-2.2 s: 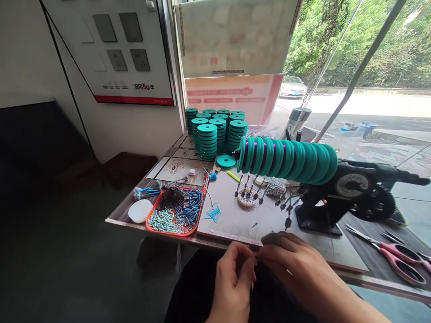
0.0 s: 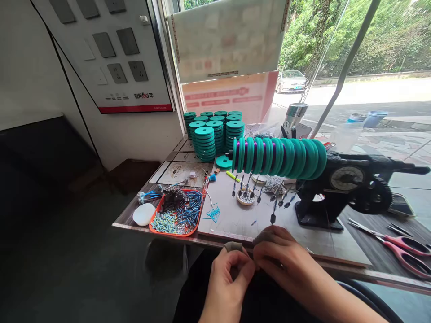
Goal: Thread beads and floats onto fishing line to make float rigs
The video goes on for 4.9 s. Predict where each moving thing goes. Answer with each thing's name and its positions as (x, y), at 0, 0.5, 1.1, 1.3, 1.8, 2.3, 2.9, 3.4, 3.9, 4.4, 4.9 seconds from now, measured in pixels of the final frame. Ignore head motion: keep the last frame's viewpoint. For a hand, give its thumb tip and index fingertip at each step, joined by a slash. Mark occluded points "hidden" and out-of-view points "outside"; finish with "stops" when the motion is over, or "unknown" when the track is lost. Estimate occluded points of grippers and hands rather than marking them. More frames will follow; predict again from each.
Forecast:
fishing line rig with small swivel and blue sleeve: (253, 258) (254, 263) (257, 271) (258, 271) (257, 271) (258, 271) (257, 270) (256, 272) (256, 272) (287, 273) (243, 259)
left hand: (259, 259)/(258, 275) (259, 267)/(260, 277) (260, 271)/(256, 284) (261, 272)/(259, 285) (262, 276)/(263, 285) (260, 271)/(261, 282) (262, 273)/(262, 285) (259, 274)/(260, 285) (257, 277)/(257, 282) (288, 278)/(280, 273) (244, 255)/(245, 259)
right hand: (255, 259)/(259, 270) (255, 264)/(259, 277) (267, 261)/(260, 255) (262, 269)/(258, 270) (258, 267)/(259, 276) (261, 271)/(254, 268) (257, 266)/(258, 274) (257, 265)/(258, 274) (335, 278)/(328, 269) (274, 319)/(263, 322) unknown

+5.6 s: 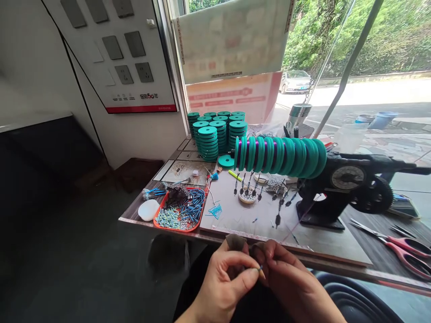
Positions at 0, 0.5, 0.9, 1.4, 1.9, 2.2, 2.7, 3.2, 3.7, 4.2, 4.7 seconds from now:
fishing line rig with small swivel and blue sleeve: (261, 268) (256, 263) (257, 267) (267, 278) (274, 286) (242, 256) (251, 252) (262, 273) (271, 282) (279, 284) (282, 285)
left hand: (263, 269)/(268, 277) (257, 266)/(258, 271) (259, 270)/(262, 274) (273, 281)/(268, 284) (272, 284)/(274, 291) (258, 262)/(259, 281) (248, 262)/(261, 257) (262, 272)/(265, 282) (273, 287)/(267, 281) (282, 286)/(278, 296) (282, 279)/(282, 292)
right hand: (272, 262)/(271, 263) (274, 259)/(274, 259) (270, 260)/(272, 259) (271, 282)/(266, 279) unknown

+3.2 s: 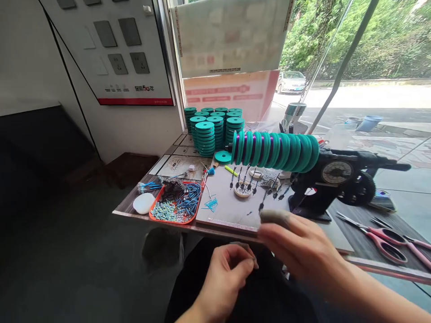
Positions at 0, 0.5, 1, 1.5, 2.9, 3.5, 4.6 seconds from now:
fishing line rig with small swivel and blue sleeve: (255, 260) (263, 268) (270, 271) (273, 271) (245, 252) (256, 264) (247, 257)
left hand: (255, 259)/(258, 268) (264, 273)/(259, 267) (273, 272)/(268, 281) (272, 266)/(273, 277) (245, 252)/(244, 258) (257, 269)/(252, 270) (246, 258)/(239, 255)
right hand: (263, 235)/(257, 241) (278, 281)/(264, 281) (273, 271)/(278, 290) (280, 291)/(276, 309) (244, 229)/(237, 231) (258, 268)/(259, 285) (263, 278)/(242, 274)

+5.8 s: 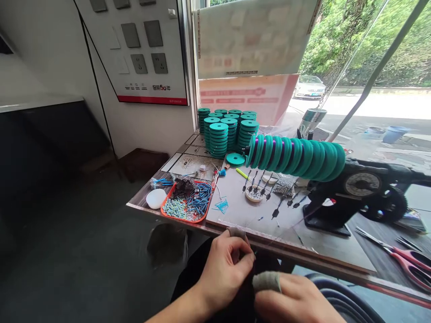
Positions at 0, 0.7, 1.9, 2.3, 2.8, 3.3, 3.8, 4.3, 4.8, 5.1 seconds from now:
fishing line rig with small swivel and blue sleeve: (255, 257) (254, 253) (254, 258) (246, 239) (257, 253) (251, 248) (255, 251) (251, 257) (263, 267) (277, 283)
left hand: (255, 260)/(255, 263) (256, 254)/(250, 252) (254, 257)/(260, 264) (246, 247)/(253, 247) (256, 256)/(251, 252) (247, 258)/(261, 254) (257, 254)/(251, 253) (249, 256)/(258, 265) (262, 271)/(259, 270) (277, 290)/(275, 285)
right hand: (267, 289)/(260, 301) (274, 280)/(254, 276) (267, 288)/(261, 302) (230, 218)/(231, 223) (266, 271)/(248, 265) (251, 264)/(250, 271) (269, 256)/(255, 259) (254, 274)/(254, 288) (284, 300)/(293, 311) (272, 287)/(277, 298)

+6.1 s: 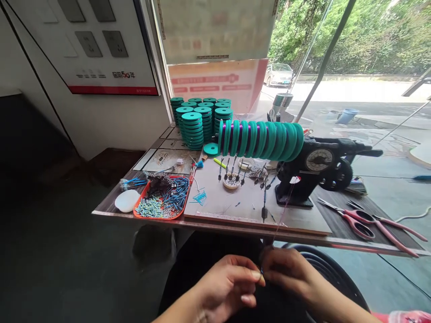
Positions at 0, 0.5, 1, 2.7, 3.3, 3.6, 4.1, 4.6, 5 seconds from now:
fishing line rig with small swivel and blue sleeve: (261, 272) (253, 264) (230, 250) (243, 259) (252, 267) (253, 270) (254, 270) (258, 273) (259, 274)
left hand: (261, 279)/(257, 273) (254, 265)/(251, 273) (234, 261)/(242, 254) (242, 260)/(243, 268) (252, 268)/(252, 276) (255, 270)/(255, 279) (256, 273)/(251, 274) (262, 279)/(256, 278) (262, 280)/(258, 278)
right hand: (263, 275)/(271, 286) (264, 295)/(270, 297) (230, 261)/(241, 277) unknown

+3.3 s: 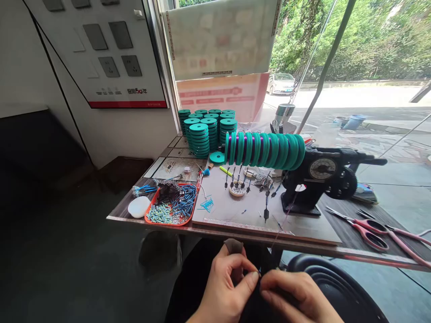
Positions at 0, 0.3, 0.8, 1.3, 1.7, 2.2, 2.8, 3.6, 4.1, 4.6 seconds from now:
fishing line rig with small swivel and blue sleeve: (260, 274) (262, 276) (262, 276) (266, 279) (267, 279) (266, 277) (263, 276) (261, 275) (261, 277) (259, 271)
left hand: (260, 274)/(260, 282) (264, 276)/(264, 285) (264, 277)/(259, 280) (270, 283)/(265, 284) (270, 285)/(266, 285) (273, 280)/(269, 285) (264, 281)/(263, 280) (251, 298)/(258, 279) (268, 288)/(260, 281) (264, 277)/(255, 274)
right hand: (259, 291)/(264, 304) (269, 293)/(271, 304) (274, 282)/(268, 285) (288, 284)/(270, 274) (288, 290)/(268, 276) (278, 278)/(271, 274) (270, 274)/(266, 276) (266, 273)/(263, 280) (265, 274)/(262, 280) (270, 286)/(262, 282)

